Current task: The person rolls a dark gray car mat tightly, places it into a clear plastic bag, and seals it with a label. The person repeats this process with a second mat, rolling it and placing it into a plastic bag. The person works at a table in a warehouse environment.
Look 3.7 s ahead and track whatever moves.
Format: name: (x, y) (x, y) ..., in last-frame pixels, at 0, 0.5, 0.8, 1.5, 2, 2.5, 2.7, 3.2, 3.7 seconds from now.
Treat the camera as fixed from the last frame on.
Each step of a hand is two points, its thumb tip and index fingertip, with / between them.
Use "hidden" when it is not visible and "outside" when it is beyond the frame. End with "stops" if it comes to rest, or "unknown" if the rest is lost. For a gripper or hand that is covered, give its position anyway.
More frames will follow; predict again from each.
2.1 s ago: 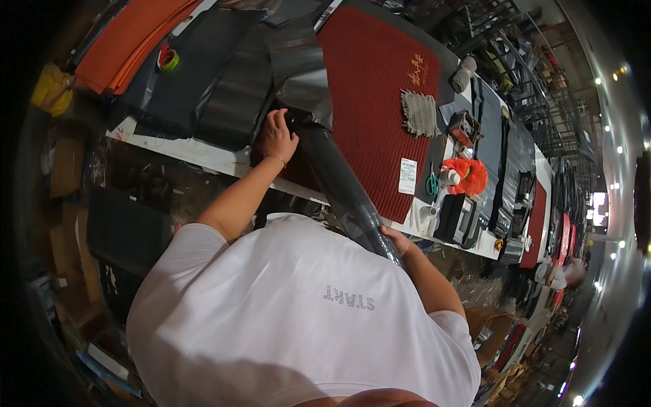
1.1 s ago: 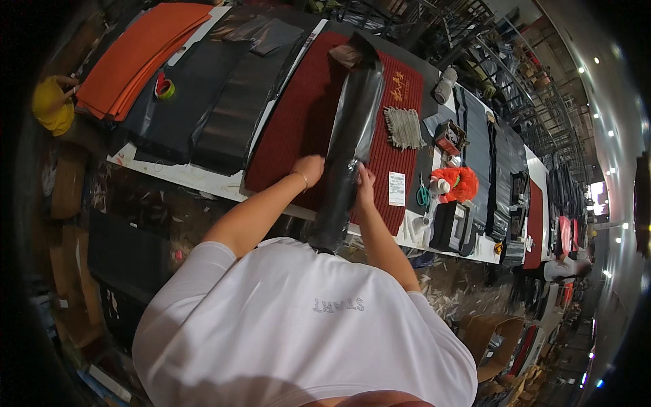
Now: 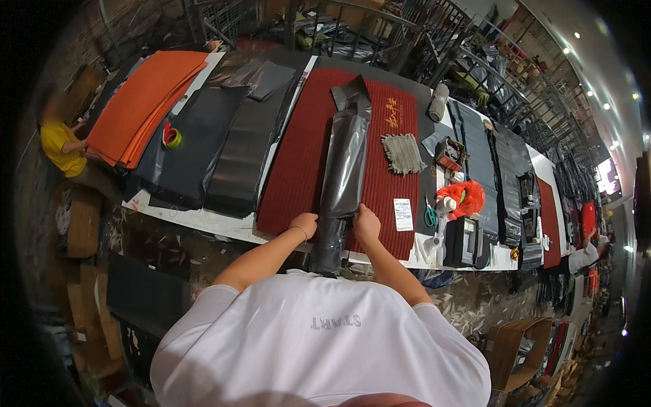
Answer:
gray plastic mailing bag: (346, 151) (343, 153) (342, 155) (339, 156) (342, 173) (343, 156) (339, 163) (339, 176) (340, 171)
left hand: (315, 222)/(315, 221) (306, 225)/(308, 221) (304, 228)/(306, 223) (301, 235)/(302, 229) (304, 254)/(303, 252) (308, 230)/(304, 230) (305, 238)/(300, 241) (308, 241)/(307, 243) (309, 244)/(313, 241)
right hand: (356, 212)/(360, 212) (353, 206)/(356, 203) (357, 149)/(364, 159) (341, 192)/(355, 190) (343, 244)/(346, 248) (355, 219)/(356, 224) (360, 226)/(360, 230) (356, 250)/(362, 255) (314, 240)/(314, 234)

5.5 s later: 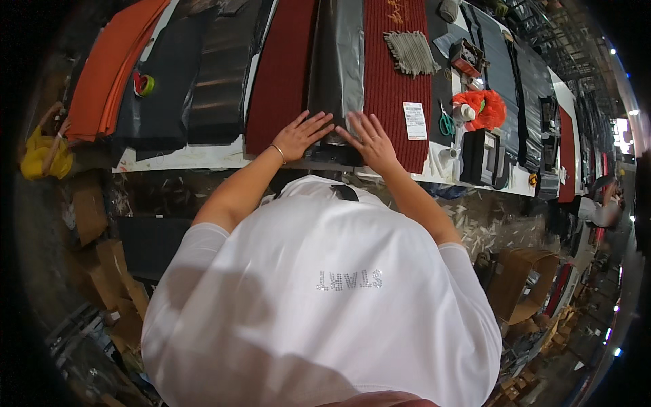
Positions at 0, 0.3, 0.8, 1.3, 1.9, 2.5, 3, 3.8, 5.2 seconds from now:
white shipping label: (415, 121) (415, 121) (415, 121) (412, 120) (419, 111) (343, 92) (335, 100) (363, 146) (325, 93)
left hand: (305, 140)/(331, 123) (312, 130)/(314, 123) (302, 116)/(292, 106) (343, 127)/(325, 86) (306, 114)/(312, 102) (345, 121)/(344, 83) (336, 114)/(337, 95) (369, 134)/(368, 133) (324, 54)/(302, 54)
right hand: (364, 142)/(344, 127) (352, 139)/(354, 135) (344, 126)/(345, 137) (416, 134)/(428, 127) (423, 125)/(426, 124) (369, 126)/(367, 125) (364, 126)/(363, 126) (375, 140)/(378, 143) (395, 203)/(396, 202)

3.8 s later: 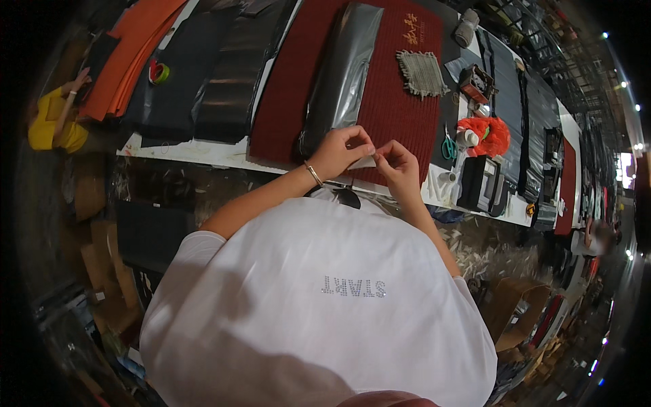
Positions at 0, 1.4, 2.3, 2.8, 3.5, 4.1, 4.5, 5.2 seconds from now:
gray plastic mailing bag: (341, 79) (344, 74) (387, 113) (424, 239) hidden hidden hidden hidden
white shipping label: (363, 160) (333, 103) (386, 198) hidden hidden hidden hidden hidden
left hand: (371, 149)/(370, 148) (338, 65)/(317, 63) (373, 145)/(378, 145) (390, 248)/(402, 239) (368, 149)/(369, 143) (322, 159)/(322, 121) unknown
right hand: (376, 156)/(378, 159) (389, 221)/(390, 220) (392, 225)/(430, 229) (398, 280)/(390, 265) (554, 102)/(526, 77) (379, 146)/(388, 125) (397, 100)/(402, 88) (429, 87)/(432, 80)

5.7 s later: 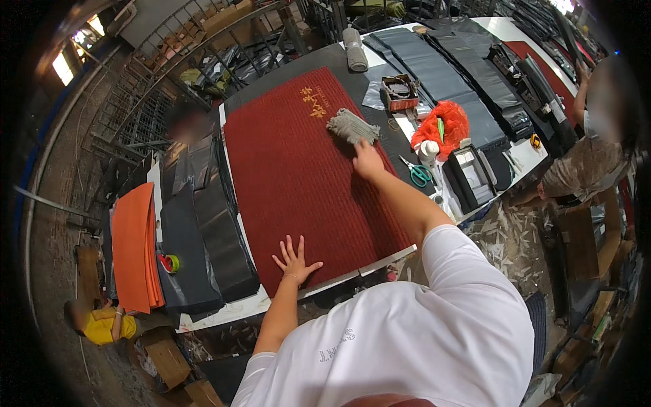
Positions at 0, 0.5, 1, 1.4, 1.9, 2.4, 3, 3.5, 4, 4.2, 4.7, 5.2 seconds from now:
gray chenille cloth: (353, 128) (390, 129) stops
left hand: (324, 267)/(300, 237) (322, 266)/(298, 237) (314, 248)/(295, 224) (314, 241)/(296, 224) (362, 269)/(355, 246) (414, 322)/(429, 312) (467, 279)/(475, 267) (485, 286)/(490, 277) (507, 280)/(507, 277) (514, 278)/(514, 275) (532, 295)/(530, 293) (529, 309)/(529, 310)
right hand: (355, 160)/(356, 147) (383, 230)/(381, 215) (404, 267)/(409, 254) (388, 358)/(393, 356) (395, 379)/(395, 377) (420, 406)/(421, 404) (416, 400)/(411, 403) (446, 374)/(435, 378) (494, 383)/(490, 381) (500, 378)/(497, 376) (502, 354)/(490, 355) (484, 363)/(481, 360)

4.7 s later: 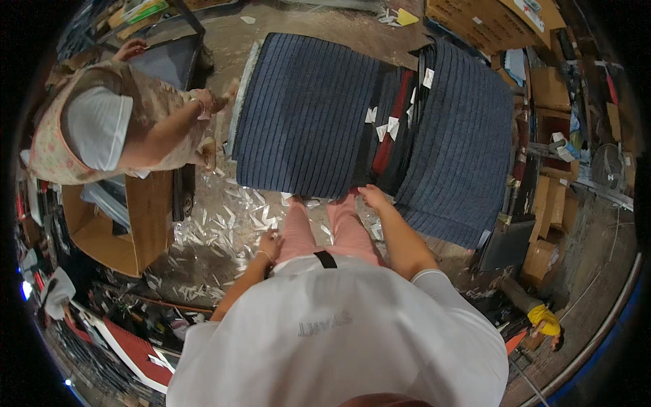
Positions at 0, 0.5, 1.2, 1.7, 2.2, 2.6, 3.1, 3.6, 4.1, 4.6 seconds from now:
blue striped mats: (305, 114) (305, 114) (311, 113) (306, 103) (290, 84) (311, 94) (410, 170) (461, 326) (470, 362) outside
white paper slips: (371, 115) (371, 115) (376, 113) (372, 108) (368, 108) (352, 110) (519, 404) outside hidden hidden
left hand: (279, 237)/(276, 232) (300, 241)/(294, 226) (301, 240)/(294, 224) (302, 244)/(297, 226) (256, 214)/(250, 214) (248, 115)/(253, 124) (264, 98)/(277, 109) (451, 187)/(441, 178) (518, 265)/(509, 252) (520, 387)/(520, 383)
right hand: (356, 187)/(364, 185) (360, 141)/(359, 147) (371, 115)/(371, 118) (356, 111)/(364, 111) (307, 102)/(314, 92) (300, 113)/(320, 90) (504, 381)/(530, 351) outside (446, 406)/(445, 402) outside

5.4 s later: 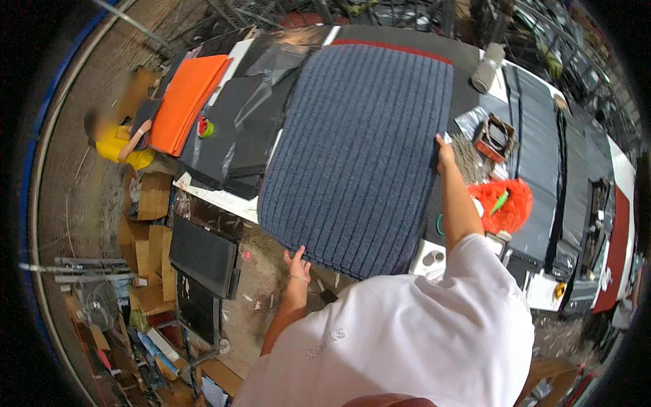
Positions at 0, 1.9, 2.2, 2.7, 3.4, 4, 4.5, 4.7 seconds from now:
blue striped mats: (354, 158) (356, 150) (350, 150) (340, 160) (342, 170) (343, 156) (344, 151) (347, 146)
left hand: (302, 248)/(287, 249) (308, 233)/(308, 207) (296, 215)/(315, 204) (311, 220)/(325, 217) (295, 232)/(307, 218) (297, 213)/(302, 198) (300, 197)/(301, 190) (307, 207)/(304, 194)
right hand: (436, 134)/(435, 136) (486, 278)/(485, 280) (497, 275)/(502, 270) (347, 256)/(354, 235) (367, 265)/(360, 241) (369, 235)/(376, 226) (378, 215)/(387, 217) (384, 206)/(392, 207)

